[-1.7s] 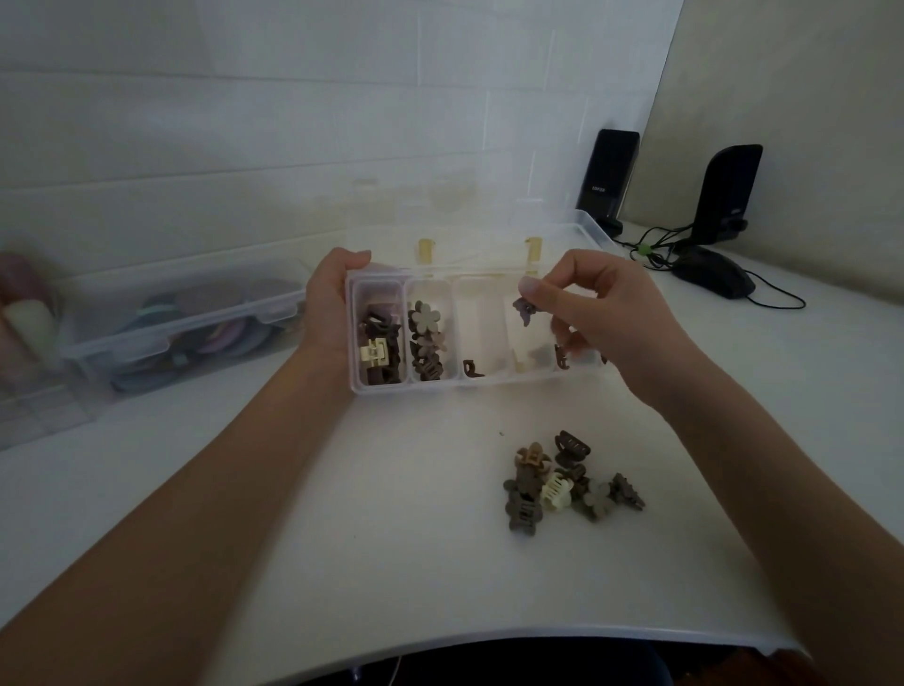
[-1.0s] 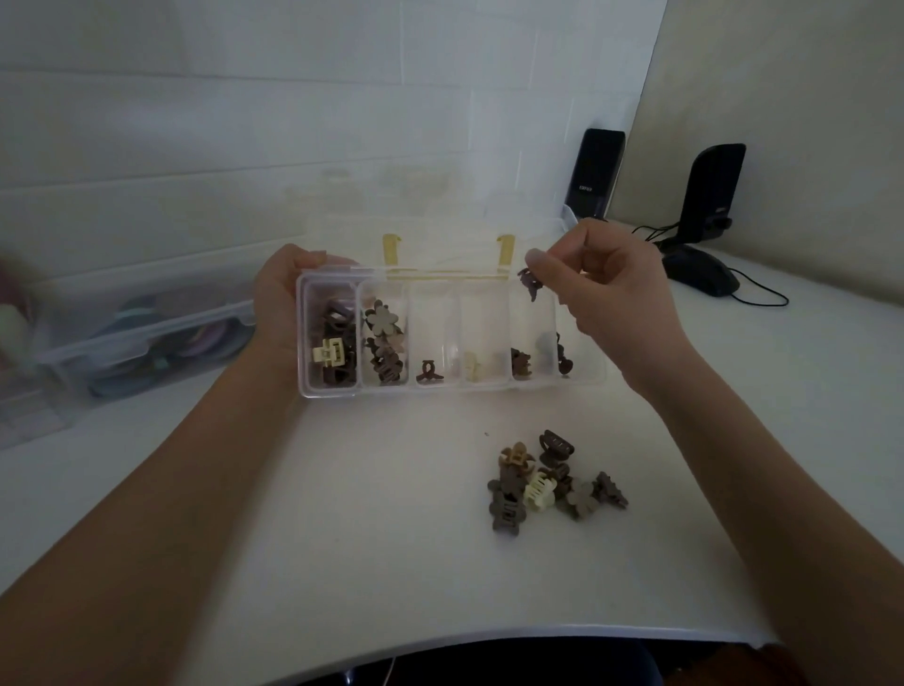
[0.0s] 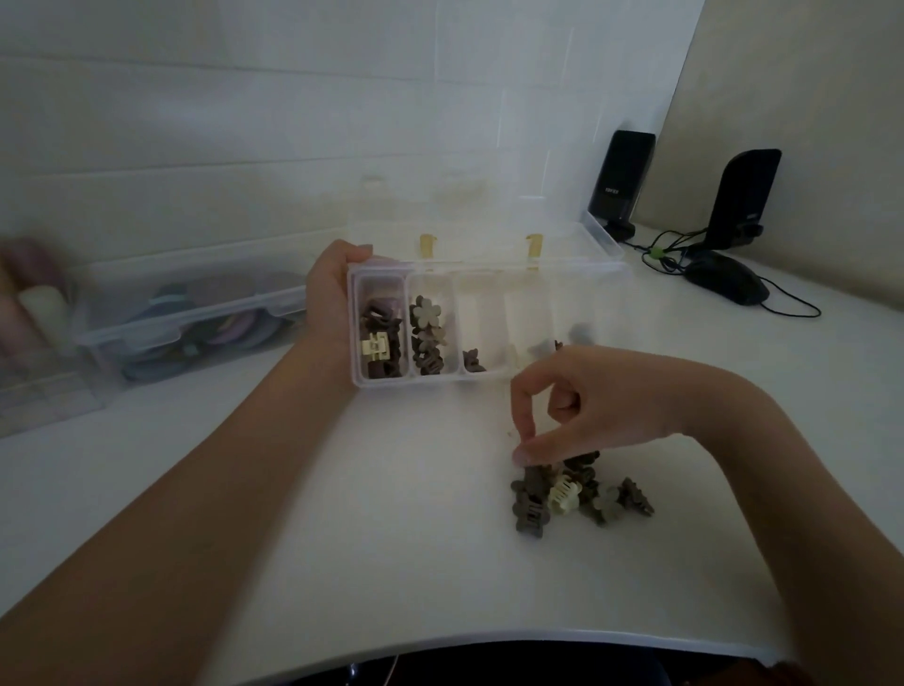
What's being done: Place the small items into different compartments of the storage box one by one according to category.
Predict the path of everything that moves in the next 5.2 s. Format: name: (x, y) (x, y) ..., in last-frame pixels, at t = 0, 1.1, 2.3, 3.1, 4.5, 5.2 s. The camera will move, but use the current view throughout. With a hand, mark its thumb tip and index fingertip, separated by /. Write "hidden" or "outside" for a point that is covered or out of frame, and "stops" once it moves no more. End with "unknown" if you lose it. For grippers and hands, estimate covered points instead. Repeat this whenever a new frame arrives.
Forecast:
clear storage box with yellow handle: (487, 317) (514, 323) stops
tan hair clip: (531, 455) (466, 365) stops
gray-brown flower hair clip: (531, 515) (531, 515) (523, 510) (472, 341) hidden hidden
brown flower hair clip: (533, 484) (533, 484) (533, 484) (533, 484) (501, 413) (494, 334)
left hand: (372, 250)/(373, 274) (407, 262)/(403, 291) (403, 258)/(415, 288) (418, 259)/(421, 292) (405, 262)/(409, 288) (410, 255)/(408, 289)
right hand: (506, 457)/(527, 441) (471, 365)/(453, 345) (512, 516)/(503, 461) (482, 339)/(480, 332) (486, 442)/(480, 416) (489, 345)/(482, 316)

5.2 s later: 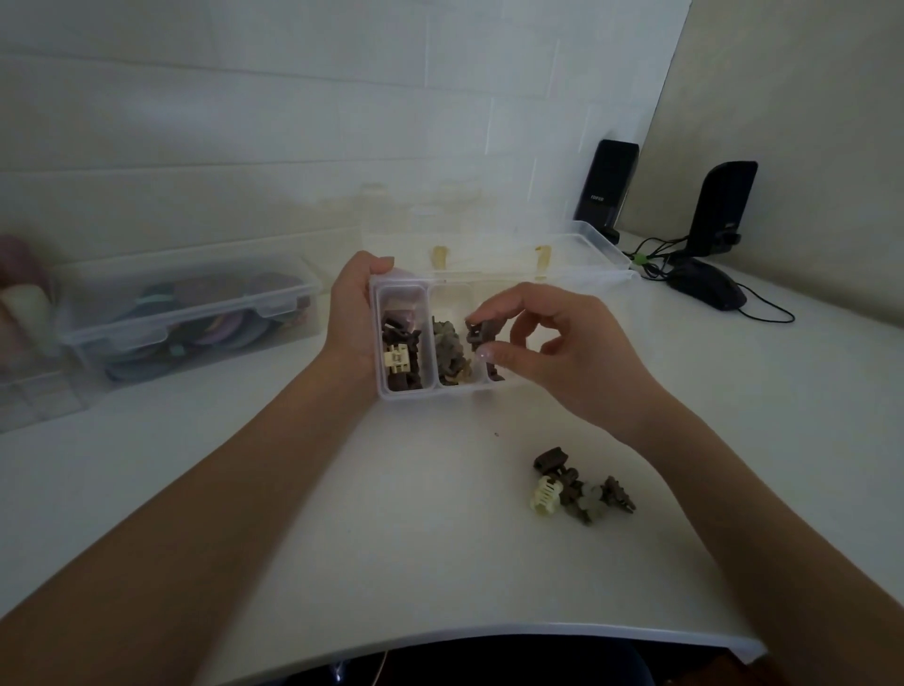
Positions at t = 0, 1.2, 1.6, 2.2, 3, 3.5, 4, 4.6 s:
clear storage box with yellow handle: (501, 322) (497, 324) (494, 323) (493, 322) (496, 322) (466, 322) stops
brown flower hair clip: (482, 335) (441, 315) stops
dark brown claw hair clip: (551, 461) (551, 461) (546, 459) (482, 417) (483, 353) (578, 278) (552, 290) (498, 323)
left hand: (400, 258)/(397, 291) (389, 262)/(395, 288) (388, 260)/(392, 287) (391, 257)/(405, 291) (393, 256)/(396, 289) (348, 256)/(340, 274) (339, 253)/(333, 274) (347, 256)/(335, 271)
right hand: (477, 346)/(471, 318) (496, 408)/(504, 405) (536, 475)/(525, 451) (492, 419)/(486, 398) (483, 359)/(479, 337) (572, 282)/(587, 266) (541, 295)/(553, 278) (496, 332)/(496, 316)

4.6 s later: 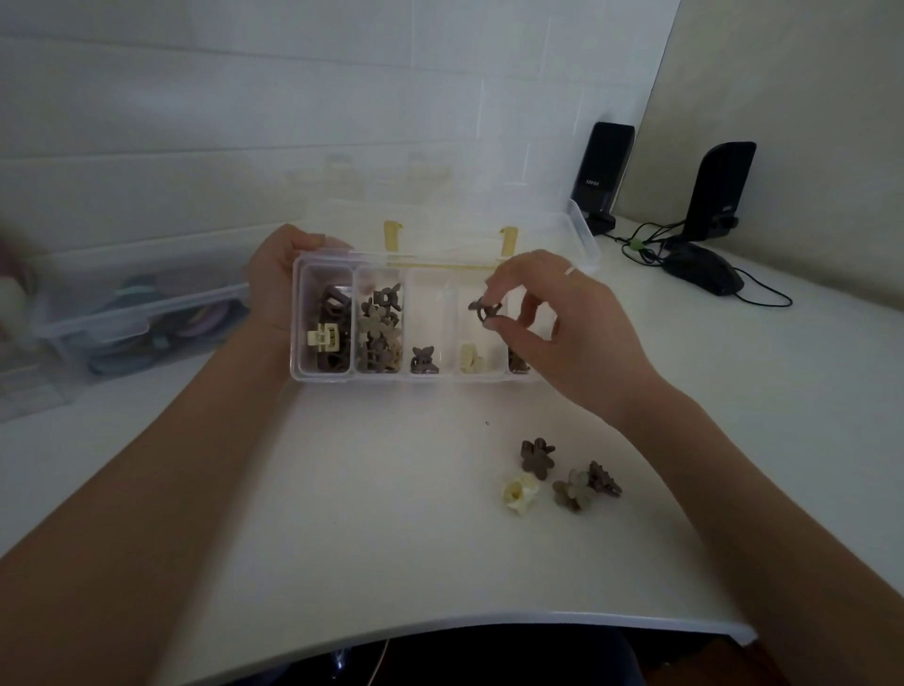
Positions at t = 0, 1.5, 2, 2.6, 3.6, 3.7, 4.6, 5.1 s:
clear storage box with yellow handle: (449, 310) (457, 305) (512, 321) (521, 324) (454, 304) (459, 304) (493, 320) (475, 314)
dark brown claw hair clip: (484, 308) (475, 335) hidden hidden hidden hidden hidden hidden
dark brown flower hair clip: (537, 457) (513, 440) (475, 307) (456, 320) (407, 303) stops
cream flower hair clip: (520, 492) (520, 492) (520, 492) (520, 492) (517, 465) (486, 429) (434, 319) (434, 343)
left hand: (330, 242)/(319, 258) (340, 242)/(342, 266) (419, 248)/(400, 276) (422, 262)/(414, 286) (347, 248)/(342, 268) (350, 248)/(346, 268) (378, 264)/(391, 278) (363, 259)/(368, 275)
right hand: (485, 318)/(483, 302) (477, 441)/(476, 433) (479, 315)/(490, 300) (464, 330)/(447, 307) (483, 519)/(475, 464) (465, 468)/(462, 438) (446, 323)/(446, 315) (512, 279)/(496, 281)

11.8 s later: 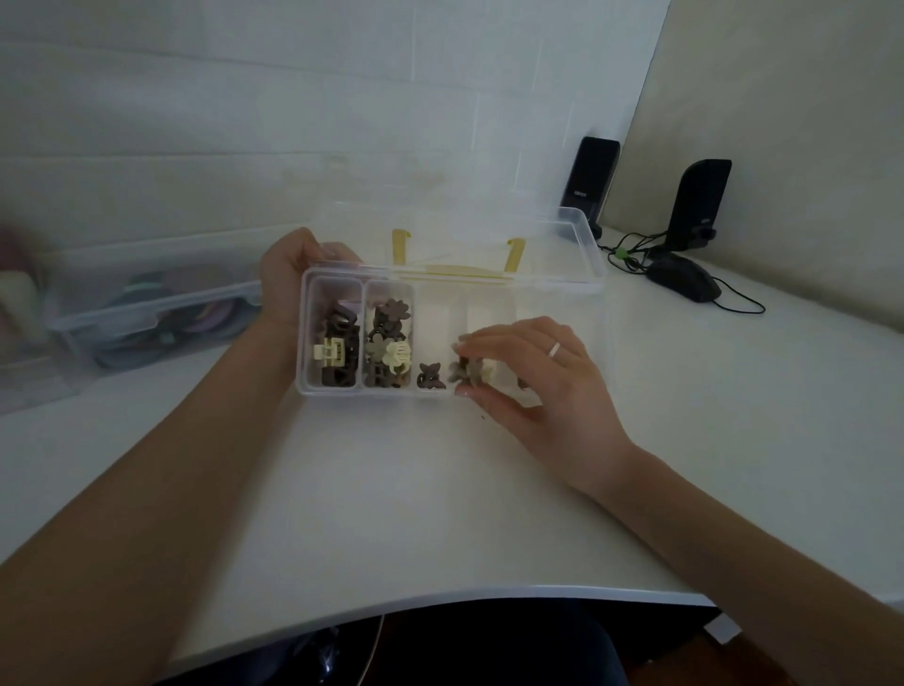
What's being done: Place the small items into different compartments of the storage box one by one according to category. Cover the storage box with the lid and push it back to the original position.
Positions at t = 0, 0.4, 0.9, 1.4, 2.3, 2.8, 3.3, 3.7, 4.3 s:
clear storage box with yellow handle: (452, 324) (455, 323) (462, 321) (465, 316) (465, 348) (456, 354) (464, 363) (460, 358) (480, 329)
gray flower hair clip: (469, 369) (386, 315) (392, 313) (392, 313) hidden hidden hidden hidden hidden
left hand: (337, 254)/(324, 264) (339, 254)/(334, 271) (345, 260)/(349, 275) (352, 236)/(398, 250) (333, 252)/(358, 282) (352, 297)/(363, 253) (391, 372)/(361, 309) (393, 363)/(352, 311) (431, 336)/(396, 278)
right hand: (461, 374)/(461, 342) (384, 305)/(391, 308) (603, 240)/(595, 242) (596, 237)/(567, 234) (605, 272)/(581, 317) (579, 318)/(595, 283) (530, 382)/(574, 326) (529, 366)/(582, 333) (558, 330)/(587, 303)

